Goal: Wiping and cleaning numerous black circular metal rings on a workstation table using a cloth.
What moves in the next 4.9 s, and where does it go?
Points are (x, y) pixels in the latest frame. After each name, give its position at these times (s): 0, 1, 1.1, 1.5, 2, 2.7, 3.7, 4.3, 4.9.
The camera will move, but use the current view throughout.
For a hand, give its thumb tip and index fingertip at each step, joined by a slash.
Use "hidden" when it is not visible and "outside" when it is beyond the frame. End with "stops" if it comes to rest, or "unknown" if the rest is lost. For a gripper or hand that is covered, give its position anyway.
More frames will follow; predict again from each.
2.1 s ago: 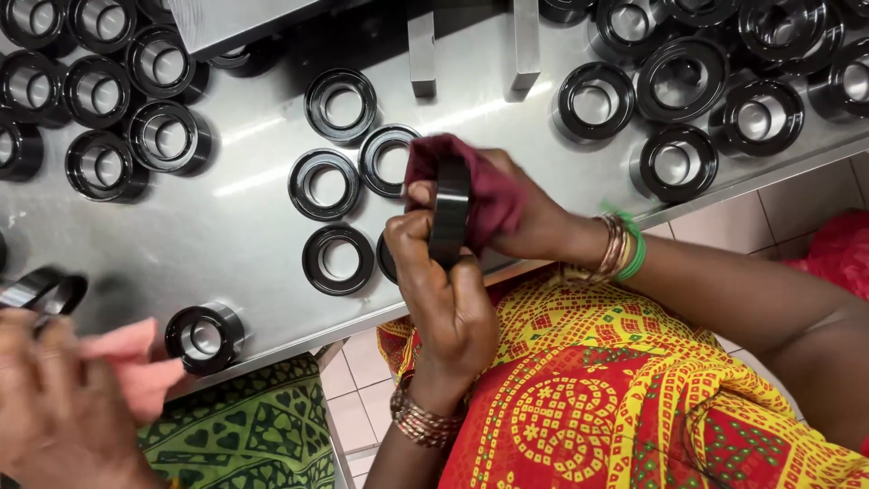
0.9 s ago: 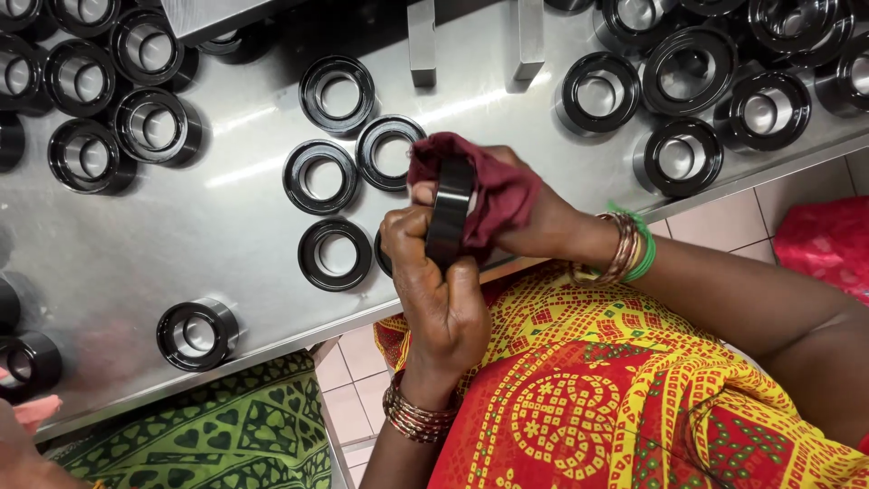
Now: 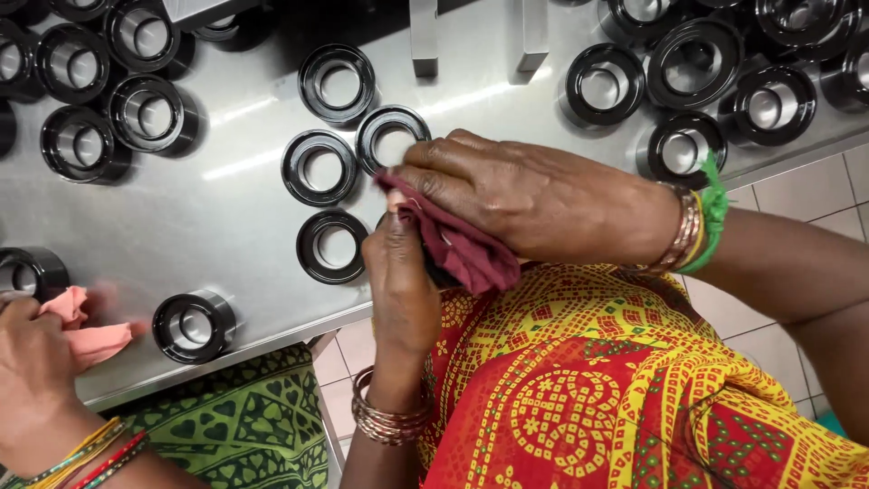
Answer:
maroon patterned cloth: (459, 242) (545, 131) (540, 131) (489, 145) (414, 242) (473, 174) (474, 182) (478, 192) (490, 196)
black metal ring: (428, 247) (261, 208) stops
black metal ring: (193, 326) (193, 326) (193, 326) (200, 315) (410, 231) (447, 206) (448, 216) (452, 219) (333, 229)
left hand: (386, 211)/(431, 203) (278, 191)/(216, 188) (264, 217)/(200, 217) (234, 305)/(207, 317) (439, 265)/(405, 232) (453, 251)/(438, 216) (451, 263)/(436, 229) (451, 265)/(439, 237) (331, 259)/(314, 234)
right hand: (470, 227)/(393, 180) (532, 145)/(524, 143) (524, 142)/(523, 151) (481, 180)/(459, 136) (394, 233)/(371, 192) (438, 229)/(414, 151) (439, 245)/(416, 149) (439, 251)/(418, 166) (472, 232)/(456, 213)

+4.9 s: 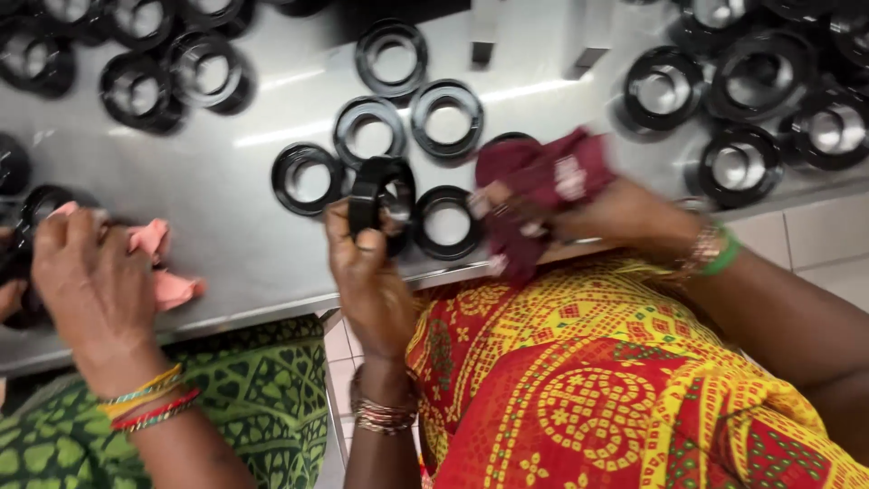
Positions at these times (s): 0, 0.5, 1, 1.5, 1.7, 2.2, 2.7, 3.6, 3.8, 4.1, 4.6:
maroon patterned cloth: (536, 190) (577, 138) (543, 123) (503, 157) (475, 193) (480, 197) (493, 160) (425, 156) (393, 167) (327, 202) (229, 264)
black metal ring: (308, 179) (308, 179) (308, 179) (308, 179) (308, 179) (308, 179) (308, 179) (308, 206) (275, 220) (199, 261) hidden
black metal ring: (382, 204) (283, 258) (297, 256) (297, 256) (297, 256) (297, 256) (297, 256) (297, 256) (247, 279) (163, 306) outside
black metal ring: (208, 72) (208, 72) (292, 95) (490, 172) (473, 194) (472, 197) (462, 171) (291, 143) (257, 160) (174, 204) hidden
black metal ring: (391, 60) (391, 60) (391, 60) (391, 60) (391, 60) (391, 60) (391, 60) (367, 90) (324, 114) (249, 149) (142, 194)
black metal ring: (369, 133) (369, 133) (369, 133) (369, 133) (369, 133) (369, 133) (369, 133) (364, 163) (333, 181) (256, 217) hidden
black metal ring: (383, 220) (383, 220) (383, 220) (383, 220) (383, 220) (383, 220) (383, 220) (381, 231) (353, 244) (284, 277) hidden
black metal ring: (447, 221) (447, 221) (447, 221) (447, 221) (447, 221) (447, 221) (447, 221) (447, 221) (447, 221) (447, 221) (257, 315)
black metal ring: (512, 163) (512, 163) (512, 163) hidden hidden hidden hidden (474, 185) (436, 187) (359, 217) (265, 283)
left hand: (380, 231)/(366, 206) (278, 215)/(252, 223) (301, 121)/(299, 119) (479, 230)/(468, 192) (476, 228)/(463, 188) (480, 229)/(469, 184) (465, 207)/(451, 175) (400, 174)/(327, 146) (376, 198)/(295, 164) (302, 231)/(222, 200) outside
right hand: (515, 223)/(499, 204) (537, 153)/(538, 133) (511, 171)/(497, 55) (468, 213)/(457, 124) (450, 193)/(438, 121) (450, 186)/(448, 123) (468, 197)/(460, 150) (429, 177)/(385, 116) (397, 183)/(347, 131) (333, 215)/(277, 172) (223, 281)/(168, 234)

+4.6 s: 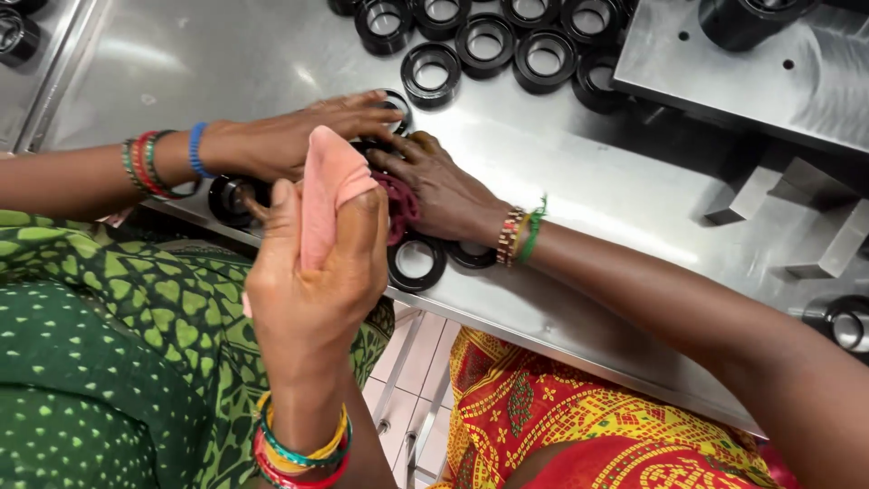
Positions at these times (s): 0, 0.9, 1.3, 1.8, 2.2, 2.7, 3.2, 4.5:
maroon patterned cloth: (396, 204) (774, 275) (740, 312) outside outside (811, 280) (810, 264) (836, 308)
black metal ring: (471, 240) (474, 172) (474, 172) hidden hidden hidden hidden hidden
black metal ring: (847, 326) (847, 326) (847, 326) (847, 326) (842, 252) (791, 263) (753, 258) (724, 218)
left hand: (264, 182)/(302, 140) (530, 312)/(491, 280) (686, 262)/(676, 226) (835, 292)/(846, 255) (845, 296)/(836, 274) (766, 297)/(801, 255) (729, 295)/(759, 259) (708, 248)/(719, 220)
right hand: (382, 215)/(370, 153) (764, 298)/(758, 258) (764, 335)/(754, 295) outside outside (757, 263)/(809, 210) (740, 260)/(790, 198) (809, 296)/(779, 290)

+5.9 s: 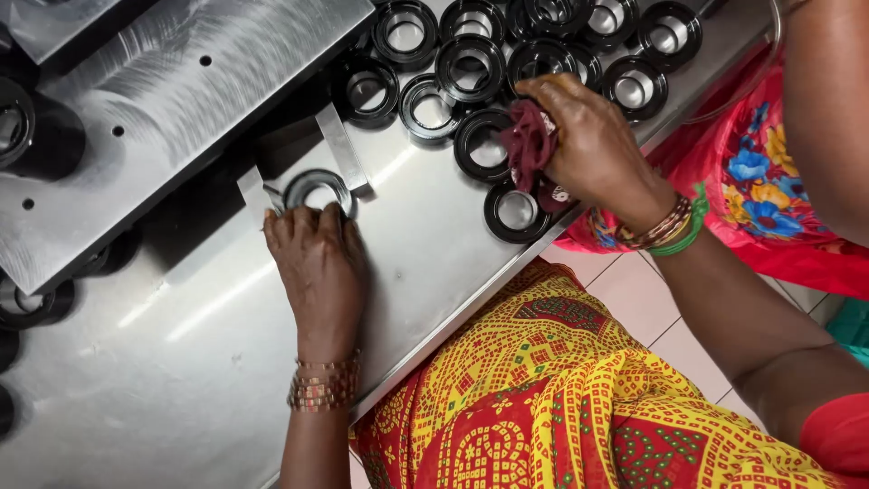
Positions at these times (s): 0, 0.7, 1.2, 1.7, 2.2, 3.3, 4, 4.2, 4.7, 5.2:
maroon patterned cloth: (531, 147) (430, 235) (324, 231) (327, 263) (277, 314) (376, 228) (343, 309) (328, 361) (348, 357) (303, 389)
black metal ring: (316, 200) (186, 399) (205, 416) (194, 425) (168, 451) outside stops
black metal ring: (486, 143) (428, 180) (320, 172) (326, 203) (235, 355) (261, 351) (291, 373) (299, 376) (268, 359) (272, 380)
left hand: (350, 225)/(334, 208) (248, 386)/(214, 389) (267, 395)/(243, 408) (259, 396)/(231, 398) (223, 438)/(222, 408) (316, 369)/(270, 351) (336, 395)/(299, 366) (340, 380)/(311, 350) (242, 388)/(248, 328) (207, 382)/(277, 316)
right hand: (524, 143)/(518, 89) (431, 228)/(424, 200) (351, 209)/(335, 197) (353, 240)/(335, 225) (285, 368)/(214, 302) (371, 246)/(333, 200) (310, 356)/(294, 330) (311, 372)/(256, 330) (326, 353)/(284, 313) (316, 404)/(212, 344)

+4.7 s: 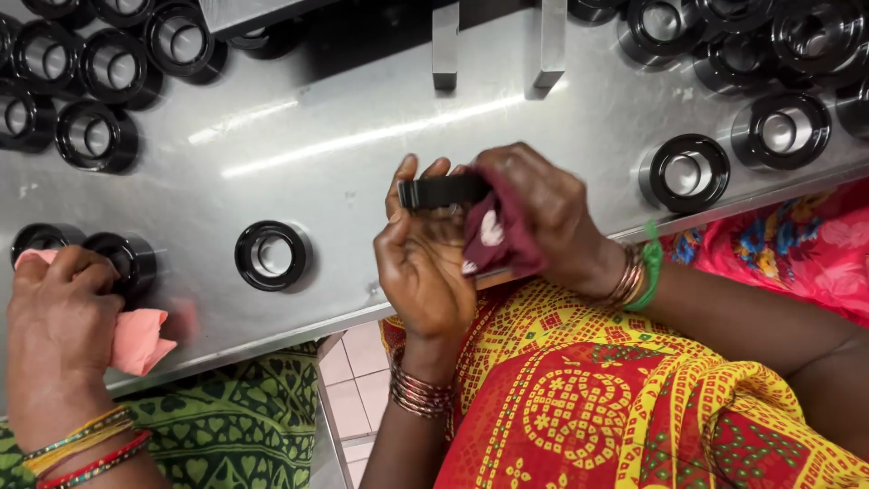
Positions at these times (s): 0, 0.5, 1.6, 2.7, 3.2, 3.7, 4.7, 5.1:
maroon patterned cloth: (500, 228) (471, 231) (786, 162) (473, 126) (489, 177) (657, 100) (478, 180) (438, 180)
black metal ring: (443, 192) (427, 217) (312, 229) (283, 203) stops
black metal ring: (688, 173) (688, 173) (688, 173) (499, 50) (489, 104) (485, 150) (485, 178) (413, 162)
left hand: (398, 212)/(413, 164) (361, 196)/(433, 168) (341, 230)/(283, 205) (415, 209)/(392, 190) (453, 198)/(430, 169) (502, 182)/(489, 161) (497, 214)/(479, 180) (383, 171)/(422, 136)
right hand: (471, 219)/(469, 158) (462, 255)/(426, 145) (768, 201)/(738, 136) (489, 101)/(481, 78) (493, 166)/(484, 140) (623, 112)/(660, 33) (477, 176)/(457, 158) (470, 203)/(450, 148)

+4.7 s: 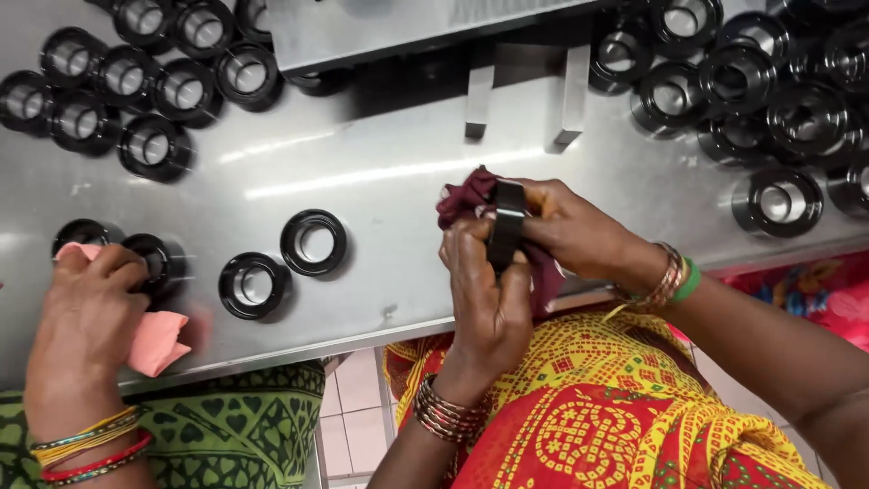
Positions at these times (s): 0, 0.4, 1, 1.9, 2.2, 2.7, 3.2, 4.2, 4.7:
maroon patterned cloth: (496, 224) (461, 222) (498, 199) (655, 91) (607, 110) (521, 220) (491, 143) (498, 206) (479, 134)
black metal ring: (505, 224) (438, 204) (488, 243) (349, 291) (330, 288) (326, 281) (312, 286) stops
black metal ring: (669, 96) (669, 96) (669, 96) (641, 78) (633, 72) (540, 176) (529, 108) (382, 205) (340, 221)
black metal ring: (783, 204) (783, 204) (783, 204) (783, 204) (783, 204) (783, 204) (783, 204) (514, 169) (512, 102)
left hand: (514, 258)/(498, 225) (409, 211)/(446, 180) (518, 234)/(502, 206) (376, 288)/(341, 255) (354, 280)/(318, 252) (353, 273)/(318, 249) (404, 238)/(356, 212) (408, 240)/(388, 226) (375, 244)/(351, 234)
right hand: (495, 221)/(477, 202) (488, 246)/(475, 195) (493, 252)/(488, 206) (673, 118)/(663, 65) (642, 124)/(631, 99) (564, 229)/(539, 190) (528, 151)/(524, 131) (538, 219)/(512, 187) (519, 144)/(511, 121)

